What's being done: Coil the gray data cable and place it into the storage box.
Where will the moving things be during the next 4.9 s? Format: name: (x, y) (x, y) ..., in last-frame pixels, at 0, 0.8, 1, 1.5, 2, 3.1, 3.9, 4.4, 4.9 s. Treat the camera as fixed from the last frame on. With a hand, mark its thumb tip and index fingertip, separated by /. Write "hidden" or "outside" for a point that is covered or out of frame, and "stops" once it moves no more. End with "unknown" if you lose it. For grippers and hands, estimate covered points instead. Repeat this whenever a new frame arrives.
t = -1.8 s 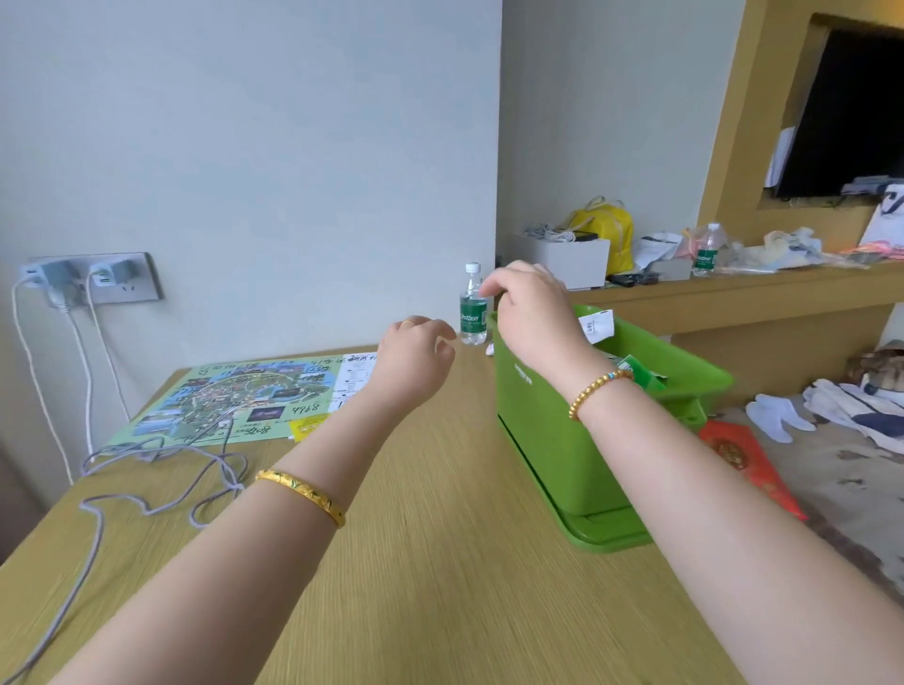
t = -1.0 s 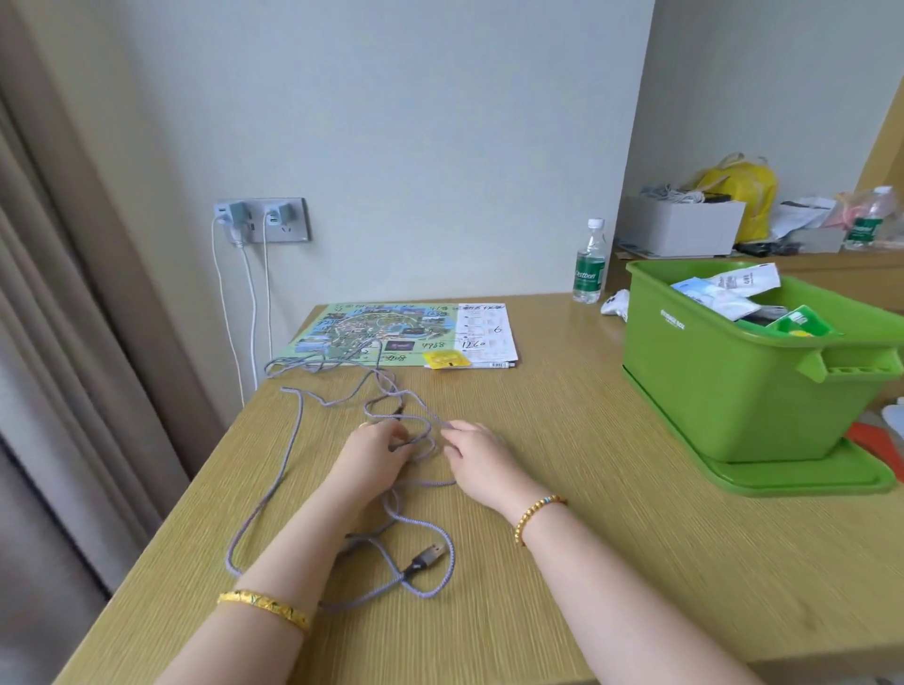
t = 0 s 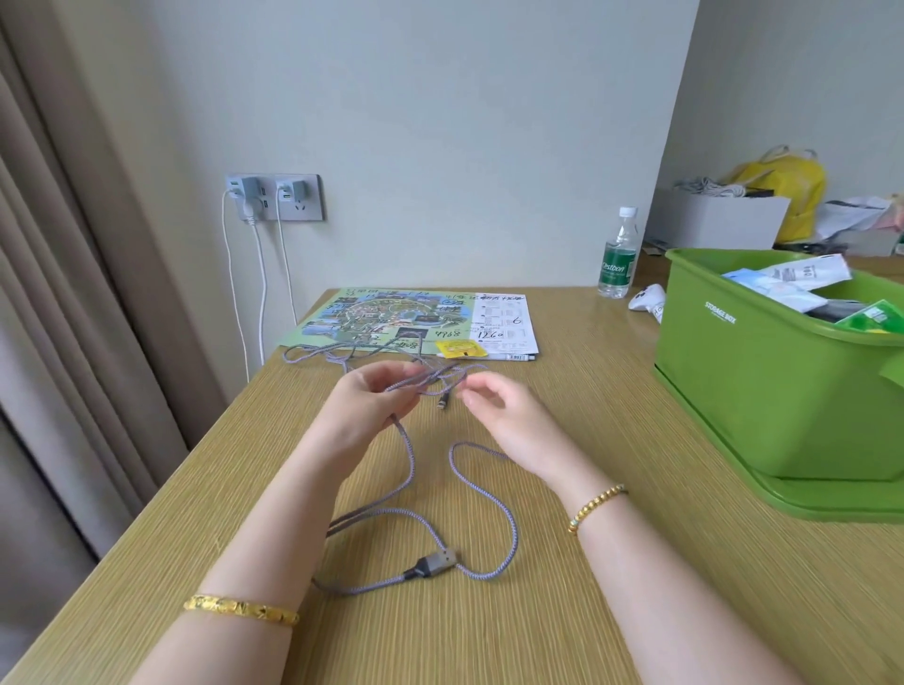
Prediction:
gray braided data cable: (410, 445) (456, 434) (447, 406) (463, 434) (470, 414) (461, 413) (453, 436) (439, 448) (440, 448)
left hand: (418, 389)/(427, 372) (463, 396)/(468, 403) (436, 372)/(458, 394) (437, 368)/(449, 384) (412, 352)/(434, 371) (424, 389)/(438, 417) (410, 379)/(428, 399) (431, 377)/(449, 396) (389, 344)/(400, 325)
right hand: (460, 392)/(448, 387) (451, 388)/(440, 398) (488, 351)/(483, 360) (495, 366)/(481, 368) (499, 361)/(490, 349) (522, 353)/(507, 363) (545, 357)/(533, 364) (475, 378)/(473, 374) (494, 369)/(471, 360)

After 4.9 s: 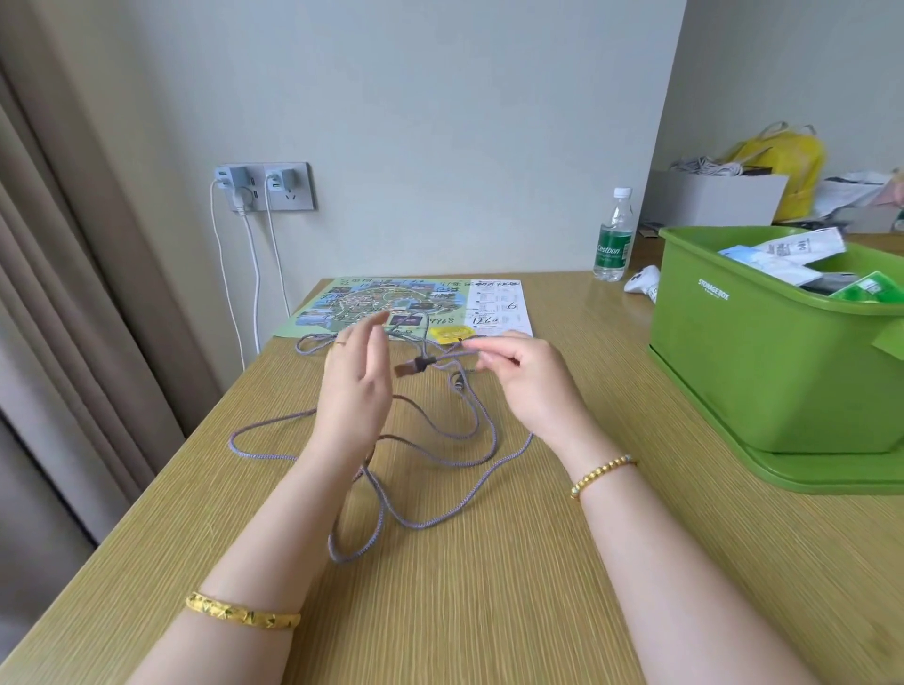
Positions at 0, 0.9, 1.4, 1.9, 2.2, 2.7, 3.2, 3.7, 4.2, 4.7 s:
gray braided data cable: (431, 431) (445, 438) (451, 459) (457, 458) (440, 440) (441, 432) (436, 437) (439, 449) (427, 453) (448, 412)
left hand: (377, 329)/(389, 310) (417, 318)/(436, 351) (393, 305)/(439, 309) (381, 312)/(415, 303) (383, 328)/(395, 326) (499, 369)/(506, 370) (473, 363)/(481, 385) (461, 344)/(460, 380) (411, 314)/(430, 343) (436, 316)/(453, 318)
right hand: (485, 352)/(462, 343) (507, 339)/(496, 342) (464, 393)/(455, 414) (456, 391)/(457, 421) (492, 355)/(484, 373) (525, 308)/(474, 360) (537, 295)/(509, 334) (536, 318)/(547, 357) (501, 349)/(494, 376) (458, 386)/(460, 416)

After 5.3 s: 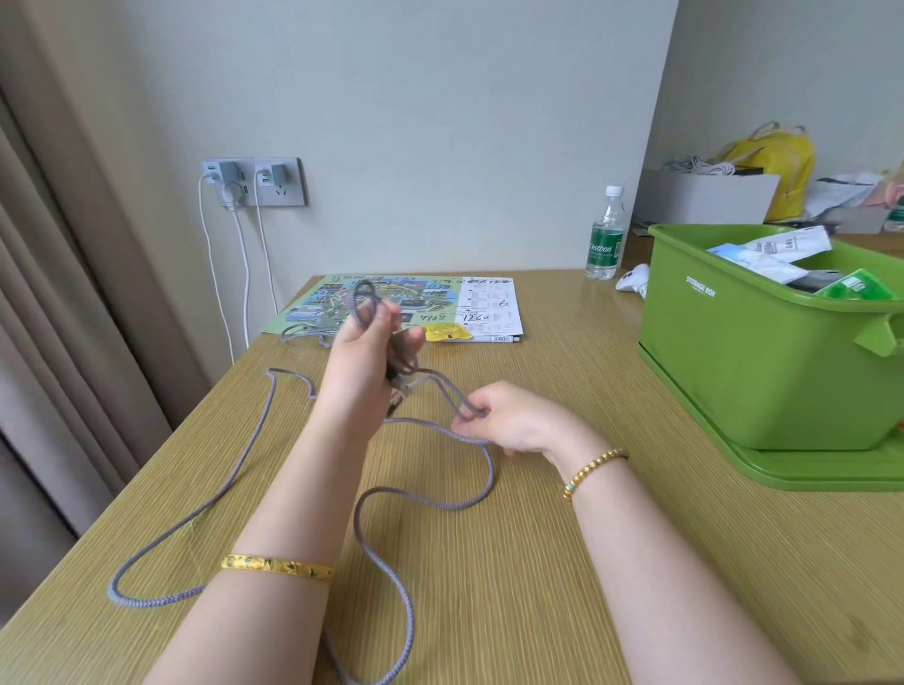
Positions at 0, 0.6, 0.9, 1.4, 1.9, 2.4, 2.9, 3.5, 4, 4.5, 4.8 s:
gray braided data cable: (410, 417) (400, 438) (405, 442) (452, 450) (451, 450) (473, 436) (431, 393) (431, 392) (405, 389) (408, 418) (425, 428)
left hand: (386, 304)/(399, 312) (351, 316)/(356, 327) (434, 321)/(402, 346) (472, 397)/(486, 408) (470, 366)/(477, 389) (462, 354)/(464, 379) (374, 301)/(400, 321) (417, 306)/(449, 323) (379, 302)/(396, 298) (382, 317)/(387, 329) (463, 331)/(449, 361)
right hand: (446, 425)/(459, 433) (485, 367)/(488, 348) (482, 372)/(476, 367) (490, 345)/(474, 336) (469, 352)/(473, 367) (501, 326)/(506, 333) (478, 359)/(486, 388) (448, 386)/(469, 422) (457, 377)/(470, 389) (493, 330)/(483, 341) (499, 326)/(487, 313)

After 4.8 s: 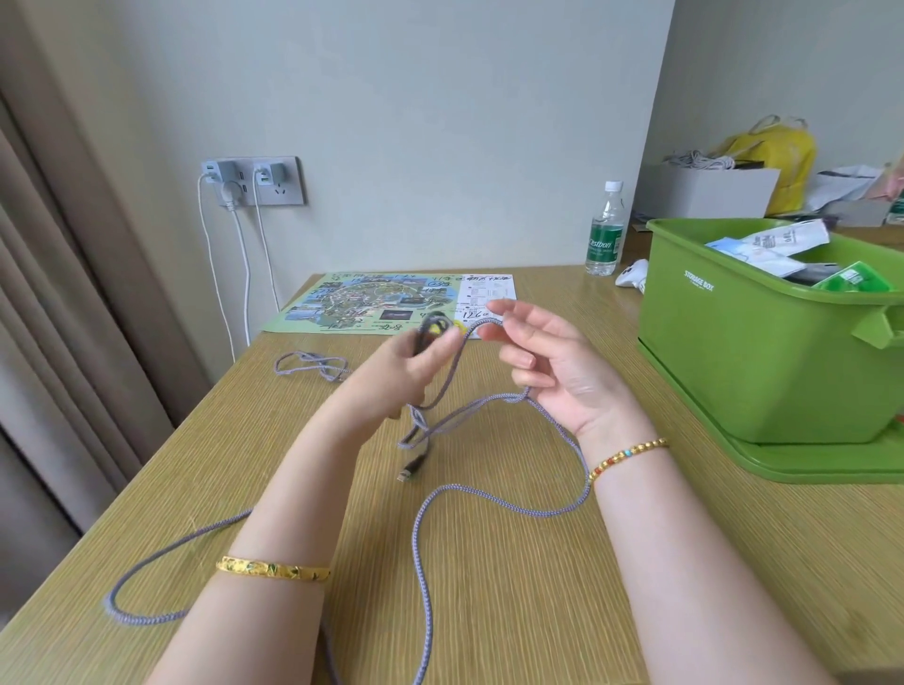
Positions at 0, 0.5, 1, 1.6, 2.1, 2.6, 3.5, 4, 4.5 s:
gray braided data cable: (424, 424) (444, 410) (403, 408) (436, 377) (417, 393) (417, 389) (446, 390) (444, 404) (443, 408)
left hand: (461, 327)/(448, 357) (466, 339)/(471, 371) (392, 308)/(416, 332) (353, 290)/(376, 303) (401, 309)/(421, 319) (385, 330)/(396, 334) (441, 331)/(440, 350) (436, 318)/(441, 359) (462, 350)/(460, 384)
right hand: (497, 322)/(485, 309) (491, 322)/(497, 321) (458, 354)/(443, 369) (547, 360)/(531, 362) (451, 378)/(434, 361) (516, 366)/(501, 390) (448, 340)/(453, 353) (479, 309)/(475, 334) (465, 347)/(467, 345)

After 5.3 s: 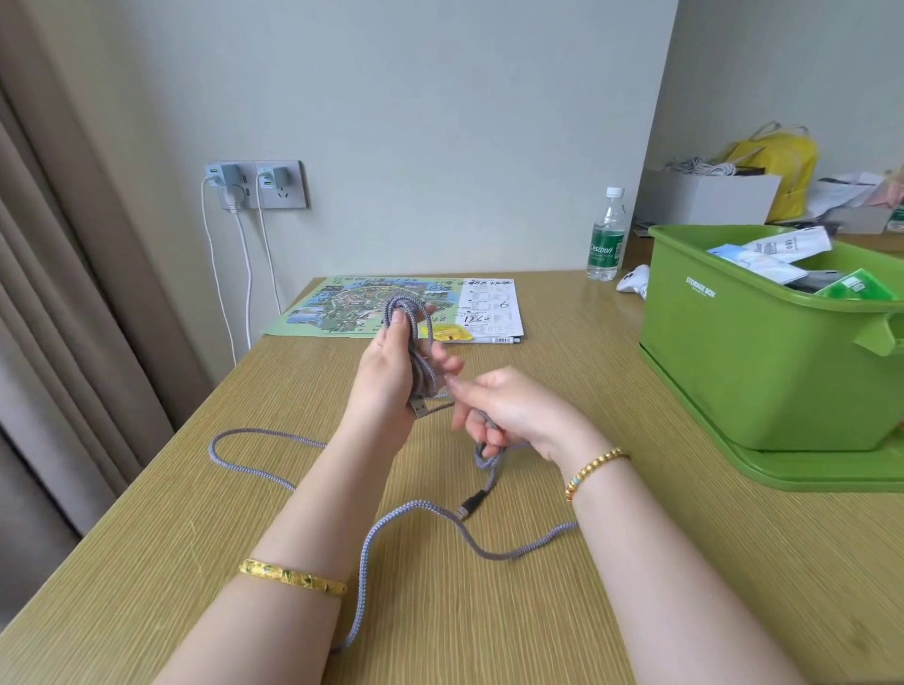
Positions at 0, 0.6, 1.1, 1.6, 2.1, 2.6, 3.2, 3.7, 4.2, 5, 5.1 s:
gray braided data cable: (427, 403) (409, 389) (460, 412) (461, 404) (410, 387) (413, 394) (422, 411) (411, 417) (408, 415) (401, 425) (398, 426)
left hand: (400, 309)/(438, 316) (357, 311)/(375, 334) (494, 373)/(465, 390) (459, 344)/(466, 377) (384, 299)/(417, 319) (389, 306)/(428, 323) (347, 302)/(381, 315) (411, 321)/(426, 350) (378, 310)/(410, 331) (377, 313)/(385, 332) (367, 310)/(377, 328)
right hand: (438, 374)/(451, 422) (468, 409)/(456, 418) (477, 349)/(475, 354) (510, 328)/(508, 339) (559, 369)/(542, 364) (455, 367)/(452, 364) (509, 358)/(505, 362) (448, 348)/(447, 365) (476, 343)/(480, 375) (447, 403)/(452, 416) (450, 400)/(448, 413)

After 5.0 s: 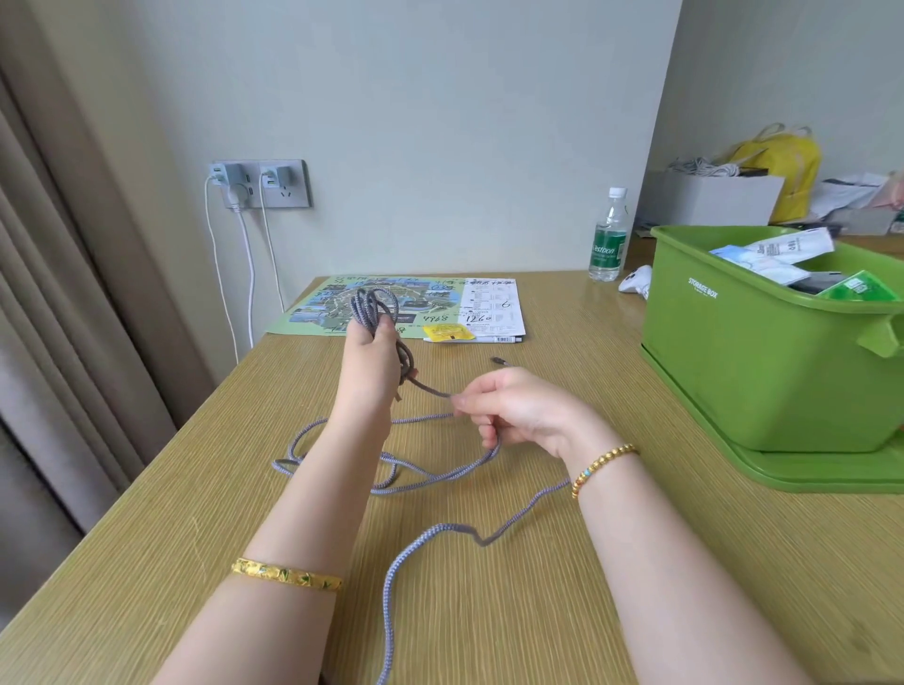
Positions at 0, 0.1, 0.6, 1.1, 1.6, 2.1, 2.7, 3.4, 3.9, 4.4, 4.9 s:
gray braided data cable: (403, 424) (400, 424) (444, 475) (451, 452) (457, 444) (460, 447) (469, 453) (516, 477) (508, 457) (493, 447) (467, 398)
left hand: (379, 312)/(387, 331) (370, 309)/(379, 327) (381, 313)/(380, 327) (478, 379)/(460, 395) (462, 342)/(466, 389) (467, 353)/(468, 389) (377, 305)/(407, 307) (354, 304)/(367, 325) (479, 373)/(447, 382) (449, 341)/(450, 370) (401, 315)/(412, 333)
right hand: (448, 402)/(453, 415) (451, 399)/(449, 412) (488, 358)/(480, 358) (500, 331)/(489, 320) (495, 330)/(491, 327) (481, 355)/(476, 351) (456, 374)/(461, 402) (466, 390)/(484, 404) (477, 352)/(480, 348) (486, 343)/(475, 348) (510, 362)/(502, 379)

